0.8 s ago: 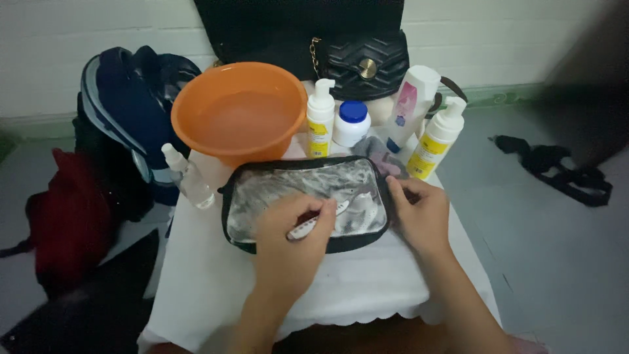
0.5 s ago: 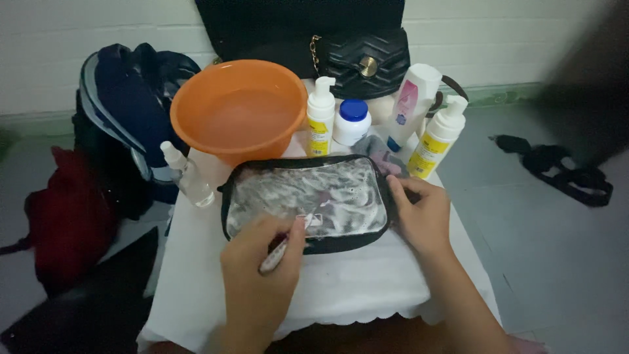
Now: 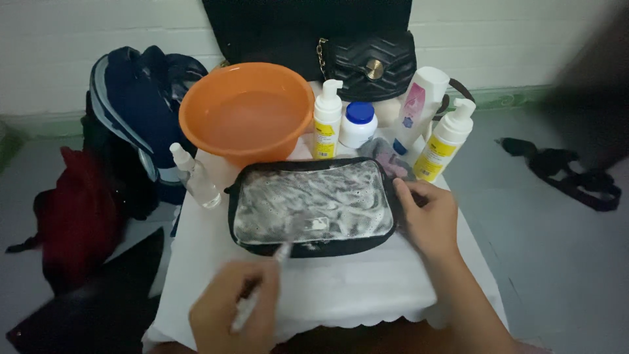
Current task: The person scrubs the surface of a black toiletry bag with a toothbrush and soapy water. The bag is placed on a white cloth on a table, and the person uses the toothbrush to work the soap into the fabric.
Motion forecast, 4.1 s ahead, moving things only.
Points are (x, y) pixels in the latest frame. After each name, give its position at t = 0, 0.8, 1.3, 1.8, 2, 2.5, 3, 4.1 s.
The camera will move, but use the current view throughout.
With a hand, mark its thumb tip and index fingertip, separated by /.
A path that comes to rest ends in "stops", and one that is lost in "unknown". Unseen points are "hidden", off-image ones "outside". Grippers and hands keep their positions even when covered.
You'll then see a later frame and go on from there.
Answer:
white and purple toothbrush: (269, 271) (241, 288) (287, 274) (300, 259) (302, 274) (328, 278) (355, 255) (246, 255)
left hand: (271, 269)/(266, 267) (232, 289)/(226, 294) (284, 272)/(281, 273) (297, 261)/(293, 262) (290, 277)/(286, 274) (320, 276)/(317, 275) (354, 258)/(349, 256) (256, 259)/(247, 263)

